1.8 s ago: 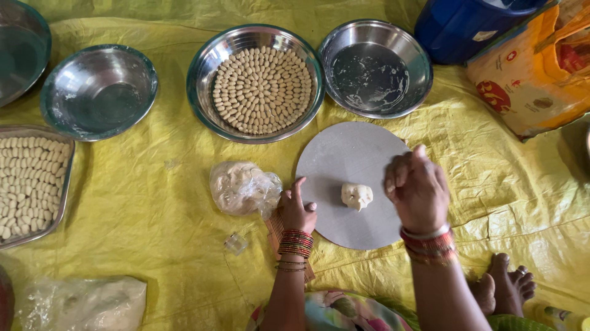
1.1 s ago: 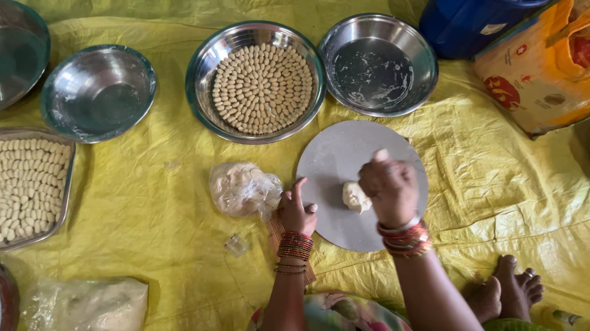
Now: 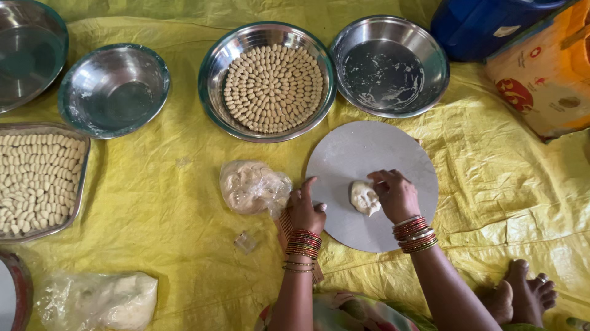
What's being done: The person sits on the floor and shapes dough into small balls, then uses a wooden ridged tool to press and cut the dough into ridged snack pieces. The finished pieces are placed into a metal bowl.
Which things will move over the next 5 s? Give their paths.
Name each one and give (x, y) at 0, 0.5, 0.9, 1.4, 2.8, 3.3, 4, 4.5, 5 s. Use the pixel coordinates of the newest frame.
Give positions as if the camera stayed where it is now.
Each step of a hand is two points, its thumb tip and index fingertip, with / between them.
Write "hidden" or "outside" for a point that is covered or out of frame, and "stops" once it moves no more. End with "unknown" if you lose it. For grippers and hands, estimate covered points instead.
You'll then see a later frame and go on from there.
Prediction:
lump of pale dough: (365, 197) (363, 197) (364, 197) (367, 197) (363, 186) (359, 191) (362, 190) (357, 209) (365, 145)
right hand: (376, 182)/(371, 178) (370, 191)/(368, 187) (369, 189)/(367, 186) (368, 213)/(369, 178) (371, 180)/(365, 175) (375, 217)/(363, 182) (366, 195)/(367, 180) (342, 237)/(347, 207) (358, 111)/(390, 84)

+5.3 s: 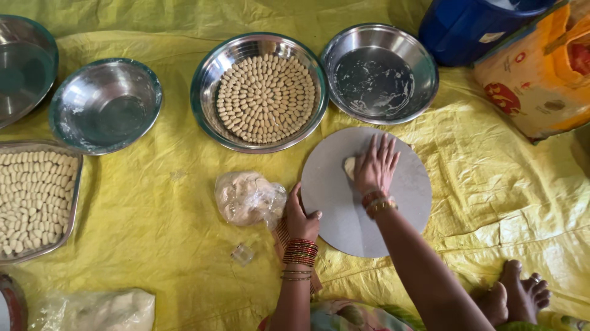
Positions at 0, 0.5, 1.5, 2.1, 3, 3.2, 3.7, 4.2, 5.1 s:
lump of pale dough: (356, 167) (350, 195) (357, 196) (357, 196) (357, 196) (357, 196) (357, 196) (341, 186) (367, 194)
left hand: (321, 212)/(299, 183) (319, 211)/(302, 183) (317, 205)/(300, 184) (343, 247)/(346, 230) outside outside outside outside/(254, 321) (273, 323)/(257, 319)
right hand: (363, 153)/(379, 132) (355, 202)/(347, 184) (366, 238)/(379, 196) (393, 215)/(392, 210) (491, 256)/(486, 274) (549, 285)/(545, 305) (451, 263)/(443, 270) (326, 203)/(344, 186) (364, 203)/(360, 191)

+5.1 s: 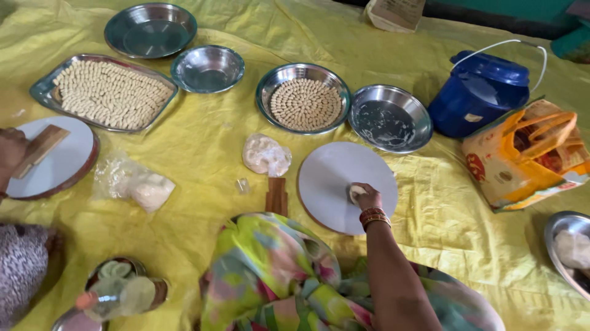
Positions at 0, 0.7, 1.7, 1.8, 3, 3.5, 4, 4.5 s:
lump of pale dough: (357, 192) (369, 205) (378, 186) (364, 193) (364, 172) (357, 187) (354, 196) (352, 190)
ridged wooden paddle: (277, 200) (277, 200) (277, 200) (277, 200) (277, 200) (277, 200) (280, 188) (285, 172)
left hand: (254, 237)/(245, 232) (371, 277)/(366, 273) (315, 189)/(305, 177) (313, 192)/(302, 181) (314, 196)/(300, 168) (308, 179)/(295, 173) (295, 194)/(284, 173) (277, 161)/(271, 159)
right hand: (351, 189)/(351, 180) (381, 199)/(373, 199) (357, 197)/(371, 182) (338, 207)/(347, 185) (368, 153)/(392, 142) (355, 186)/(363, 171) (344, 211)/(358, 187) (339, 212)/(357, 183)

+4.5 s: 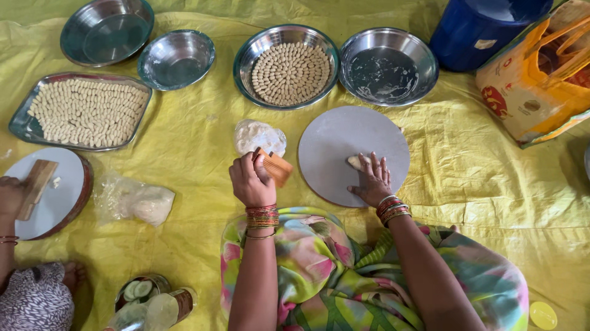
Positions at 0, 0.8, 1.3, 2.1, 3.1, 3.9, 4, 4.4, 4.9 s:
lump of pale dough: (358, 163) (358, 163) (357, 163) (364, 168) (381, 156) (340, 154) (339, 153) (334, 157) (316, 155)
ridged wooden paddle: (274, 166) (263, 154) (228, 177) (284, 171) (319, 160) (331, 144) stops
left hand: (261, 158)/(256, 157) (251, 155)/(247, 156) (228, 165)/(244, 166) (242, 159)/(252, 156) (286, 173)/(284, 168) (331, 141)/(341, 148) (332, 140)/(343, 147) (334, 140)/(346, 138) (328, 148)/(329, 146)
right hand: (347, 191)/(360, 155) (349, 185)/(361, 155) (348, 183)/(360, 155) (352, 176)/(371, 163) (379, 157)/(384, 154) (345, 156)/(340, 141) (346, 154)/(339, 140) (342, 160)/(337, 149) (349, 154)/(339, 136)

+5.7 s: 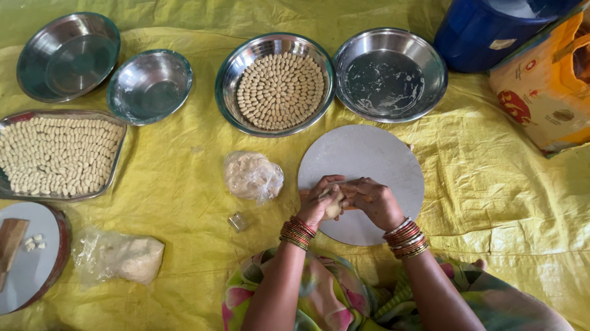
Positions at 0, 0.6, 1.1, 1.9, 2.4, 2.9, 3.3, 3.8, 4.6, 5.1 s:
lump of pale dough: (332, 206) (337, 210) (335, 203) (338, 205) (329, 207) (325, 211) (315, 202) (317, 203) (298, 191) (300, 194)
small dough ball: hidden hidden hidden (351, 188) (364, 181) (375, 175) (382, 175) (379, 170) (384, 175) (371, 182)
left hand: (338, 184)/(344, 180) (343, 192)/(349, 174) (347, 197)/(347, 176) (341, 200)/(347, 188) (339, 185)/(334, 200) (332, 188)/(332, 194) (319, 176)/(315, 190) (326, 181)/(317, 172) (307, 183)/(301, 183) (306, 199)/(293, 197)
right hand: (347, 205)/(340, 185) (349, 203)/(347, 193) (346, 203)/(350, 189) (352, 190)/(354, 181) (371, 182)/(362, 177) (380, 176)/(375, 164) (382, 174)/(376, 172) (387, 168)/(376, 163) (385, 173)/(380, 167) (358, 195)/(356, 190)

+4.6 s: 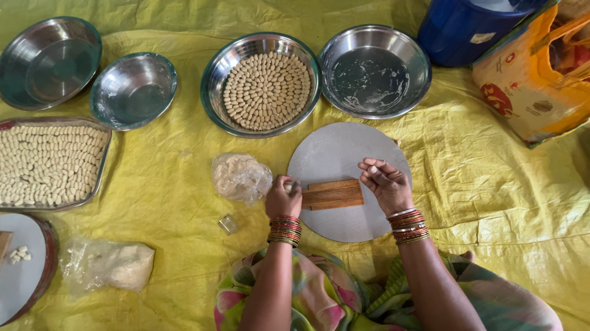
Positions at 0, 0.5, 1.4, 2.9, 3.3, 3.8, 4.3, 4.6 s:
lump of pale dough: (289, 190) (291, 193) (295, 199) (296, 198) (295, 198) (294, 200) (289, 202) (286, 203)
small dough ball: (372, 171) (360, 178) (341, 189) (351, 189) (357, 190) (361, 190) (364, 183) (367, 187)
left hand: (297, 181)/(291, 182) (297, 198)/(284, 196) (308, 182)/(302, 188) (307, 183)/(301, 189) (307, 185)/(300, 190) (305, 187)/(298, 192) (300, 189)/(293, 194) (296, 192)/(287, 196)
right hand: (373, 169)/(369, 163) (348, 191)/(346, 187) (344, 190)/(341, 186) (353, 189)/(355, 186) (360, 190)/(361, 187) (370, 189)/(366, 189) (365, 184)/(366, 183) (367, 191)/(370, 184)

